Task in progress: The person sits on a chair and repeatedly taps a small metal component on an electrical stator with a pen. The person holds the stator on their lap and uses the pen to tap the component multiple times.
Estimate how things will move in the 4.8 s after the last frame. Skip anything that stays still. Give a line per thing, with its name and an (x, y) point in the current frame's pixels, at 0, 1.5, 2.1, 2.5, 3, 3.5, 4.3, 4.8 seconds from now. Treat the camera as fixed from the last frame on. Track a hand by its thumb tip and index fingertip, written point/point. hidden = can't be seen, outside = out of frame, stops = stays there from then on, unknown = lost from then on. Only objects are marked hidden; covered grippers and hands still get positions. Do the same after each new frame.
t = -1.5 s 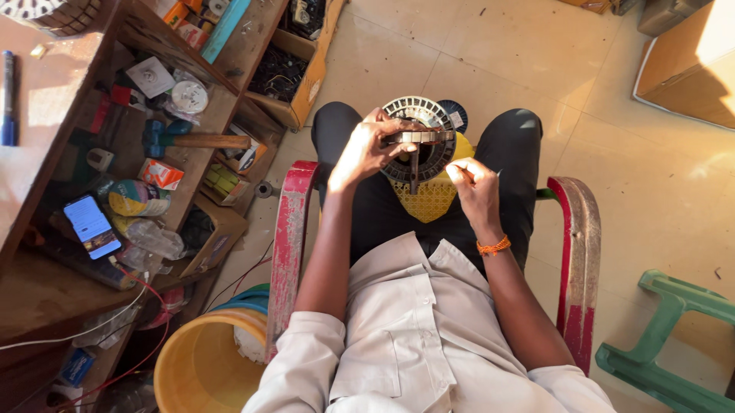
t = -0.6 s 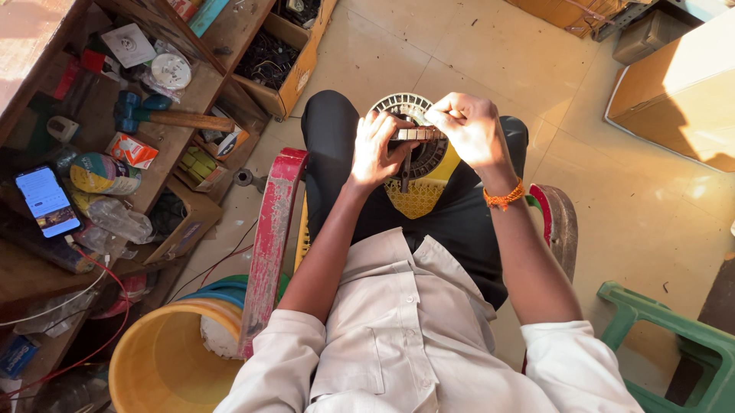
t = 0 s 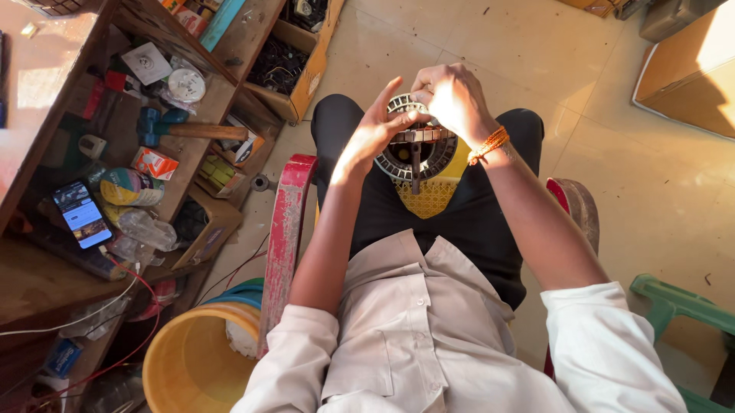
thin copper wire: (415, 103) (431, 130) (432, 107) (413, 119) (416, 139) (416, 169) (441, 111) (413, 124)
left hand: (416, 111)/(399, 78) (422, 147)/(421, 128) (422, 145)/(422, 126) (408, 120)/(406, 90) (415, 127)/(413, 122) (416, 138)/(418, 123) (428, 146)/(424, 123) (418, 124)/(428, 103)
right hand: (415, 91)/(417, 92) (438, 126)/(442, 129) (435, 99)/(435, 100) (417, 116)/(422, 112) (417, 144)/(423, 145) (418, 176)/(417, 174) (440, 102)/(446, 102) (417, 124)/(426, 123)

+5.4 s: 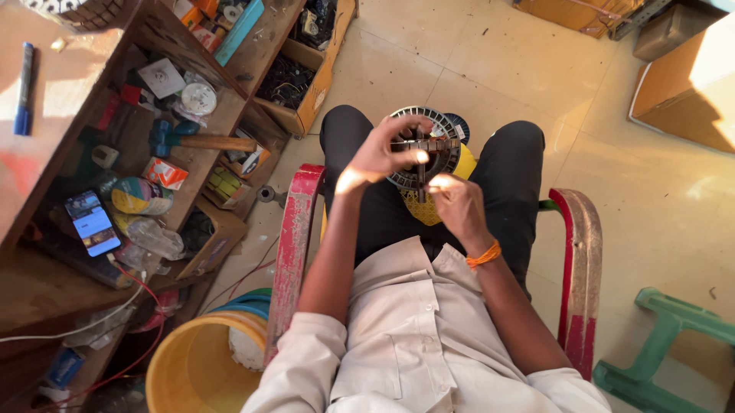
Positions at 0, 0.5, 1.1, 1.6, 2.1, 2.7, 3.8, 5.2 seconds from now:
thin copper wire: (428, 181) (451, 147) (427, 124) (424, 133) (423, 167) (431, 173) (435, 172) (425, 173)
left hand: (426, 156)/(424, 127) (429, 157)/(427, 134) (416, 129)/(413, 95) (424, 133)/(431, 108) (422, 134)/(429, 121) (420, 162)/(420, 140) (428, 157)/(418, 141) (417, 163)/(417, 143)
right hand: (430, 184)/(432, 182) (458, 146)/(462, 146) (431, 123)/(434, 120) (429, 135)/(438, 134) (420, 174)/(424, 177) (432, 174)/(440, 180) (436, 177)/(441, 179) (438, 185)/(426, 177)

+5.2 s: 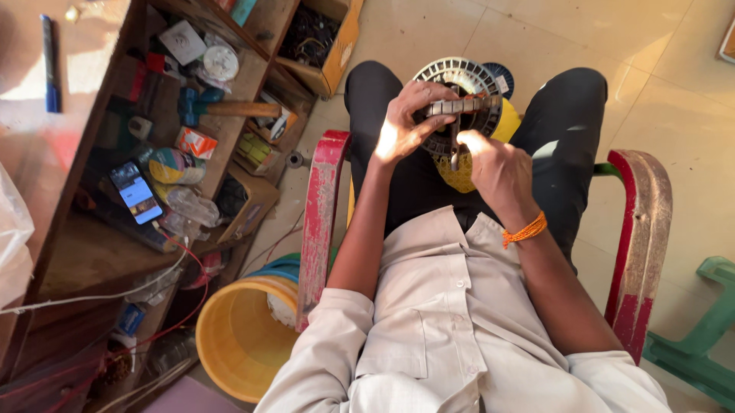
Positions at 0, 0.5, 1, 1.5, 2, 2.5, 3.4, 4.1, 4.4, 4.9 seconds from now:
metal stator with shaft: (457, 107) (458, 107) (463, 110) (472, 108) (469, 106) (469, 106) (470, 104) (465, 103) stops
thin copper wire: (461, 132) (462, 134) (462, 132) (490, 140) (488, 88) (471, 65) (471, 142) (487, 94) (490, 67) (465, 85)
left hand: (452, 122)/(452, 97) (456, 120)/(448, 98) (466, 123)/(462, 90) (473, 119)/(469, 95) (467, 116)/(460, 92) (445, 89)/(440, 51) (469, 104)/(470, 62) (470, 112)/(461, 91) (473, 117)/(466, 90) (467, 91)/(478, 56)
right hand: (475, 146)/(463, 136) (478, 147)/(465, 138) (469, 144)/(463, 138) (504, 152)/(499, 143) (499, 82)/(501, 84) (474, 54)/(478, 53) (472, 145)/(475, 148) (497, 86)/(502, 87) (495, 55)/(498, 59) (467, 77)/(479, 80)

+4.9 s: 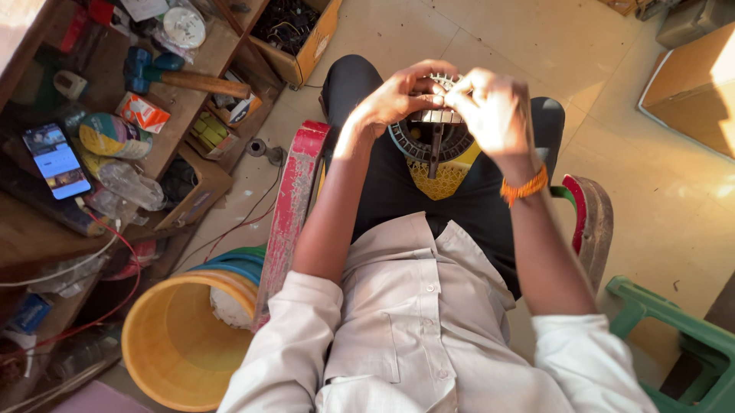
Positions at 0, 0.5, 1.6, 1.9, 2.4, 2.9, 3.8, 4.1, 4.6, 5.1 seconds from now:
thin copper wire: (446, 99) (439, 153) (440, 91) (431, 119) (450, 146) (459, 94) (438, 107) (432, 118) (460, 138) (455, 86)
left hand: (443, 104)/(456, 73) (441, 134)/(445, 99) (436, 96)/(437, 53) (437, 101)/(445, 88) (438, 125)/(438, 103) (435, 124)/(436, 103) (430, 104)/(437, 89) (428, 104)/(434, 91) (437, 126)/(438, 102) (437, 129)/(441, 101)
right hand: (449, 91)/(458, 96) (437, 152)/(443, 158) (446, 83)/(453, 88) (434, 125)/(439, 126) (460, 146)/(462, 144) (466, 90)/(471, 93) (442, 107)/(448, 109) (438, 125)/(438, 124) (469, 141)/(469, 139) (461, 79)/(463, 81)

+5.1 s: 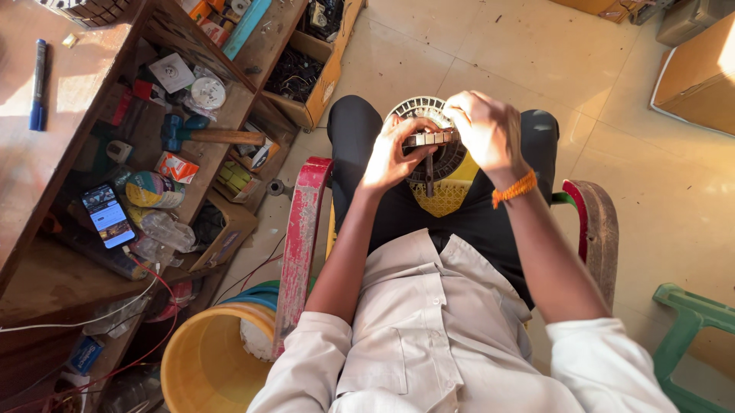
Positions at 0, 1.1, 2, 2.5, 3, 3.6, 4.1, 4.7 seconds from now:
thin copper wire: (444, 112) (424, 138) (456, 136) (441, 108) (426, 133) (454, 161) (449, 118) (431, 123)
left hand: (435, 152)/(435, 127) (421, 133)/(423, 123) (441, 148)/(439, 127) (422, 118)/(417, 82) (428, 129)/(433, 117) (440, 146)/(436, 124) (439, 146)/(435, 125) (432, 123)/(432, 87)
right hand: (449, 105)/(451, 106) (427, 145)/(431, 143) (463, 136)/(469, 137) (447, 103)/(447, 103) (428, 135)/(436, 131) (462, 162)/(464, 158) (456, 114)/(459, 113) (436, 120)/(443, 115)

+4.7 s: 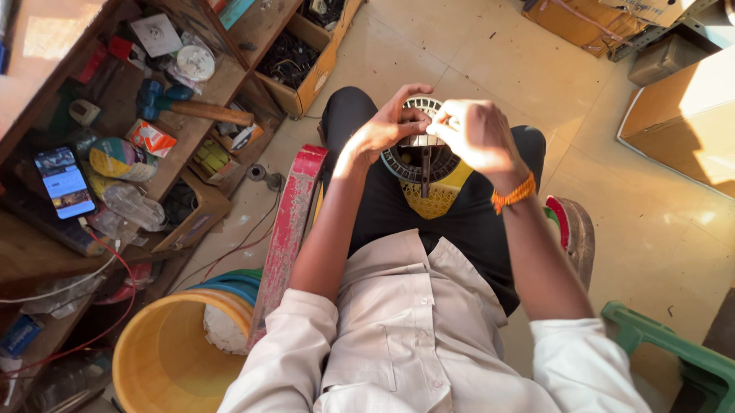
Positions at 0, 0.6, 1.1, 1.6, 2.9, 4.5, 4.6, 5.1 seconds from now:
metal stator with shaft: (423, 140) (428, 140) (426, 139) (432, 140) (443, 141) (440, 186) stops
thin copper wire: (430, 126) (430, 177) (446, 137) (436, 111) (460, 164) hidden hidden hidden
left hand: (429, 127)/(432, 91) (430, 156)/(432, 120) (432, 153)/(432, 132) (424, 129)/(420, 88) (443, 154)/(437, 119) (85, 186)/(83, 196) (89, 182)/(78, 187) (5, 83)/outside
right hand: (435, 124)/(442, 121) (434, 180)/(442, 182) (452, 136)/(453, 136) (440, 105)/(444, 109) (464, 172)/(463, 174) unknown

